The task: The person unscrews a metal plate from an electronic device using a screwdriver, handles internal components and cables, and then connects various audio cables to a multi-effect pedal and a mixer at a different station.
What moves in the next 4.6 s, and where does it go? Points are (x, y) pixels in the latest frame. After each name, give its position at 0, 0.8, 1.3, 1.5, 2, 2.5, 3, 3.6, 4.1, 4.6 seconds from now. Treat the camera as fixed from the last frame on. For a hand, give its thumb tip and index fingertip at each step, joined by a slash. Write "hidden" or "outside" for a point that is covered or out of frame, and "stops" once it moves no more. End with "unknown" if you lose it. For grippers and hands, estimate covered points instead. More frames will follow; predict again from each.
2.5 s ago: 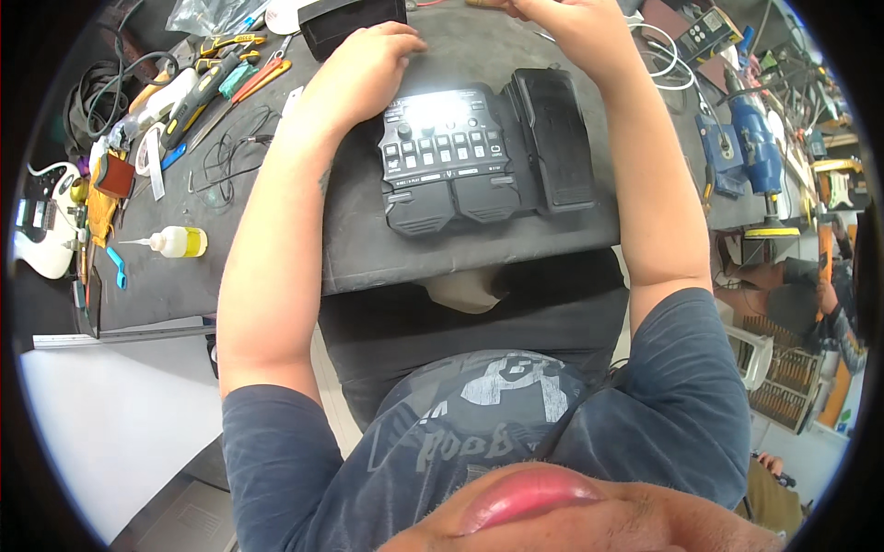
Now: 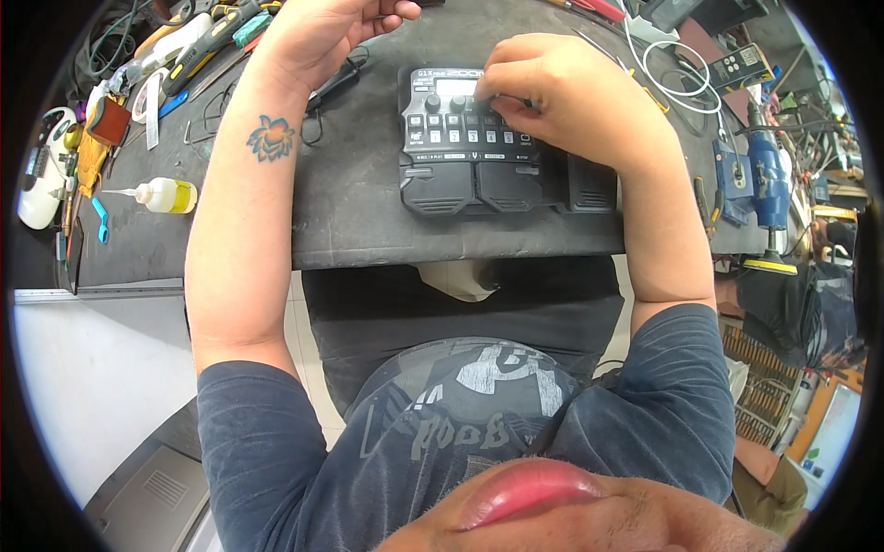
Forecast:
small black control knob: hidden hidden hidden (594, 52) (521, 32) (503, 38) (508, 82) (507, 100) (508, 104) (502, 108)
left hand: outside outside (427, 8)/(421, 9) (427, 12)/(422, 11) (505, 32)/(506, 8) (488, 26)/(493, 13) outside outside outside (443, 13)/(439, 9)
right hand: (504, 101)/(492, 90) (539, 64)/(513, 43) (593, 56)/(585, 45) (601, 79)/(587, 65) (540, 49)/(534, 30) (517, 46)/(506, 24) (526, 87)/(501, 64) (525, 104)/(509, 87) (533, 100)/(519, 89) (540, 82)/(515, 60)

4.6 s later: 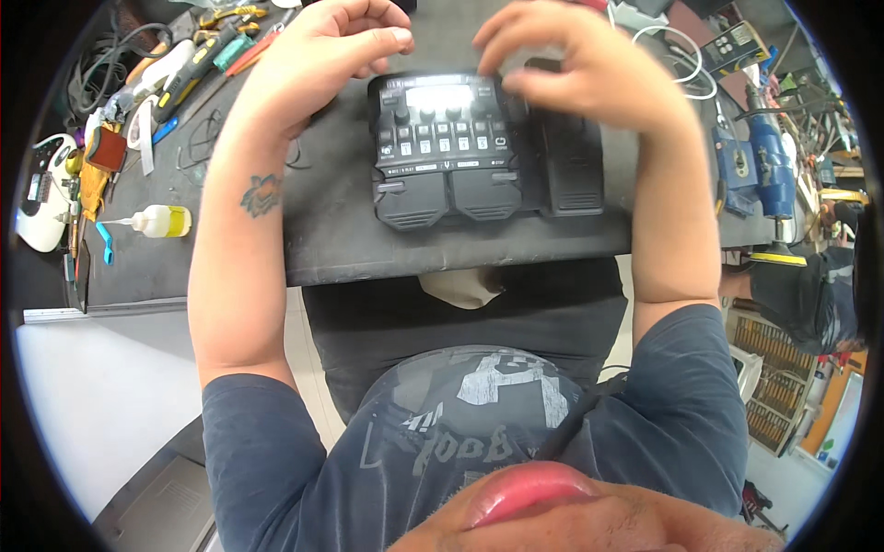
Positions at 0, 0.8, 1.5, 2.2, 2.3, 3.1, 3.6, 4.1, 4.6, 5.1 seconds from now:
black Zoom multi-effects pedal: (483, 149) (477, 159) (488, 148) (489, 147) (495, 146) (486, 145) (498, 151) (512, 147) (523, 159) (483, 150)
left hand: (407, 20)/(406, 16) (412, 158)/(421, 67) (452, 145)/(401, 68) (443, 144)/(391, 71) unknown
right hand: (515, 80)/(487, 60) (563, 100)/(569, 59) (566, 124)/(578, 60) (572, 120)/(577, 64) (575, 113)/(582, 60) (558, 99)/(562, 54) (560, 114)/(563, 59) (562, 113)/(564, 58) (561, 130)/(568, 68) (552, 120)/(563, 60)

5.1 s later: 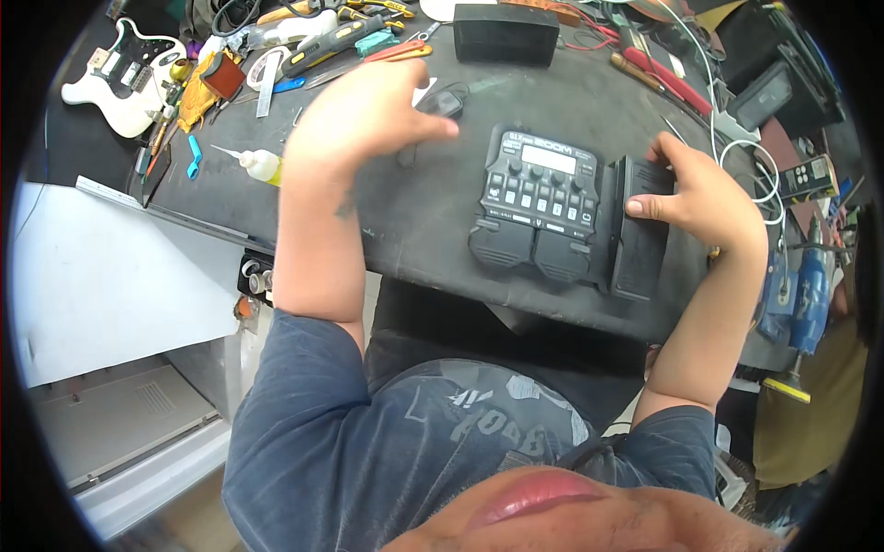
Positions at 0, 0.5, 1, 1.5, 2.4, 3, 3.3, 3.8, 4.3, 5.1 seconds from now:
black Zoom multi-effects pedal: (569, 214) (568, 215) (578, 254) (512, 539) outside outside outside outside outside outside
black power adapter with cord: (445, 103) (382, 25) (191, 94) (216, 441) (698, 550) hidden hidden hidden hidden hidden
left hand: (436, 119)/(413, 78) (374, 22)/(387, 8) (232, 72)/(277, 22) (286, 455)/(305, 445) outside outside outside outside outside outside
right hand: (633, 210)/(658, 157) (635, 240)/(653, 161) (629, 274)/(667, 239) outside outside outside outside outside unknown

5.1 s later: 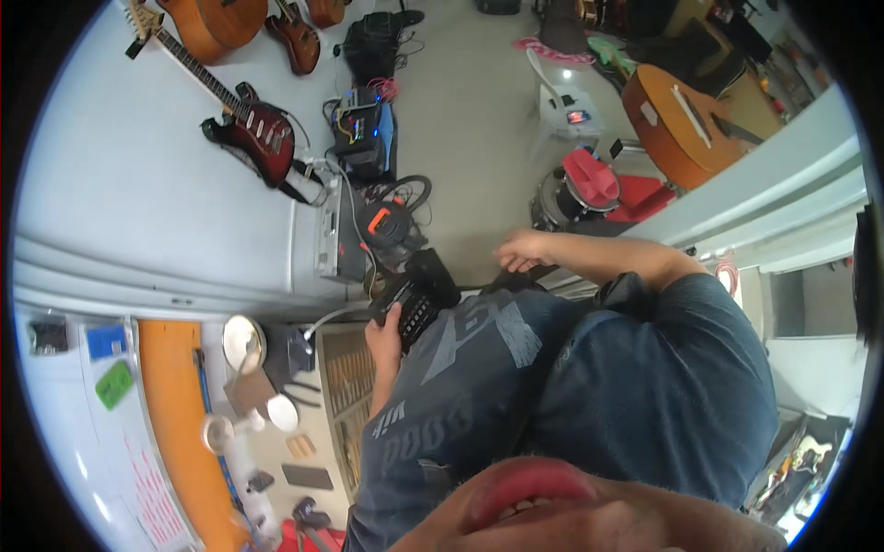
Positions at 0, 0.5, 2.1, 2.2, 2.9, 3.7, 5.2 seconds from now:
black Zoom multi-effects pedal: (414, 297) (380, 251) (446, 95) (447, 94) (447, 97) (466, 58) (452, 55)
dark smartphone: (566, 99) (566, 99) (575, 126) (578, 127) (594, 140) (693, 77) hidden
smartphone with lit screen: (577, 117) (577, 117) (577, 117) (577, 117) (572, 125) (670, 59) hidden
left hand: (396, 302)/(395, 301) (357, 256)/(359, 262) (438, 87)/(435, 95) (438, 86)/(434, 94) (438, 87)/(432, 96) (457, 50)/(450, 56) (445, 46)/(441, 54)
right hand: (493, 239)/(497, 245) (506, 215)/(510, 210) (570, 120)/(581, 133) (570, 121)/(581, 134) (579, 128)/(590, 143) (671, 66)/(680, 84) (750, 111)/(766, 120)

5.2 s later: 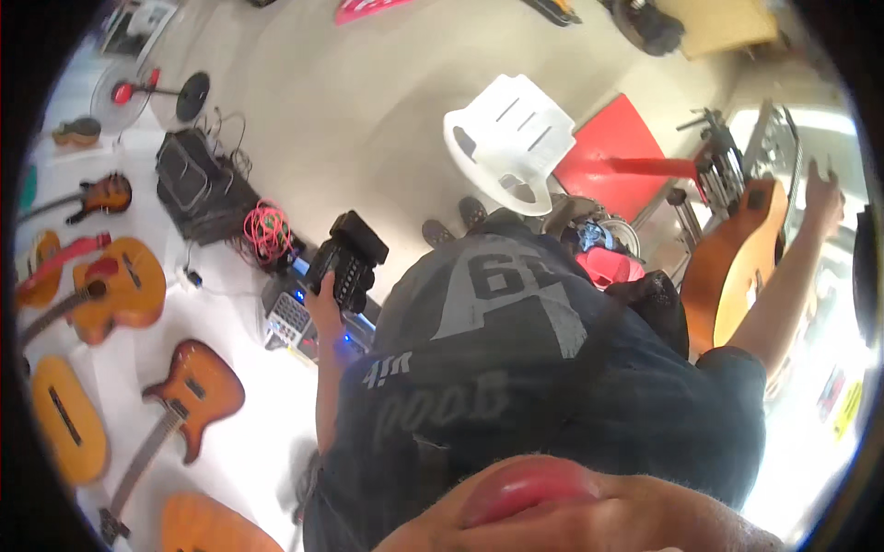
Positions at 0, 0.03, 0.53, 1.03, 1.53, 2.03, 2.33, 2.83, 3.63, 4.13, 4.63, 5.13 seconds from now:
black Zoom multi-effects pedal: (347, 262) (349, 260) (397, 288) (390, 331) (350, 317) (344, 282) (363, 259) (397, 256) (359, 284) (393, 267) stops
white plastic chair: (508, 141) (508, 141) (508, 141) (484, 132) (428, 147) (426, 157) (425, 162) (423, 168) (367, 237) hidden hidden hidden
left hand: (330, 269)/(330, 267) (332, 271)/(330, 269) (392, 303)/(381, 306) (392, 347)/(390, 351) (357, 335)/(355, 337) (347, 293)/(354, 292) (370, 266)/(378, 265) (403, 257)/(412, 259) (368, 298)/(367, 294) (405, 285)/(403, 290) (439, 289)/(439, 295) (376, 351)/(376, 357)
right hand: (810, 174)/(825, 183) (793, 135)/(808, 141) (455, 113)/(472, 120) (499, 184)/(496, 182) (429, 159)/(429, 154) (308, 139)/(305, 136) (352, 185)/(351, 186) (432, 153)/(433, 175) (362, 241)/(367, 238) (367, 262)/(373, 266) stops

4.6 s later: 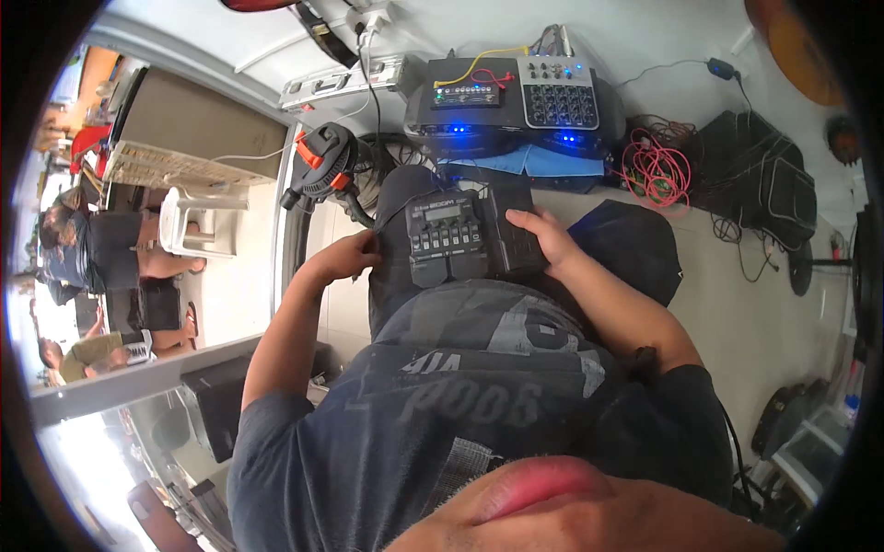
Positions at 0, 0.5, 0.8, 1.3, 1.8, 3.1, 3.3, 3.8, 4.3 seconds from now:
black Zoom multi-effects pedal: (472, 237) (465, 240) (463, 245) (458, 233) (452, 235) (460, 240) stops
black power adapter with cord: (372, 246) hidden hidden hidden hidden hidden hidden (357, 224) (336, 111)
white charger plug with cable: (373, 22) (373, 22) (362, 25) (369, 22) (373, 43) (436, 73) stops
left hand: (376, 260)/(372, 251) (386, 106)/(384, 100) (373, 33)/(358, 38) (371, 30)/(354, 33) (404, 57)/(391, 46) (412, 79)/(398, 66) (362, 156)/(349, 162) (364, 214)/(364, 214) (343, 125)/(339, 110)
right hand: (508, 210)/(496, 210) (504, 219)/(497, 219) (502, 224)/(497, 218) (496, 224)/(495, 211) (495, 225)/(490, 211) (503, 219)/(493, 215) stops

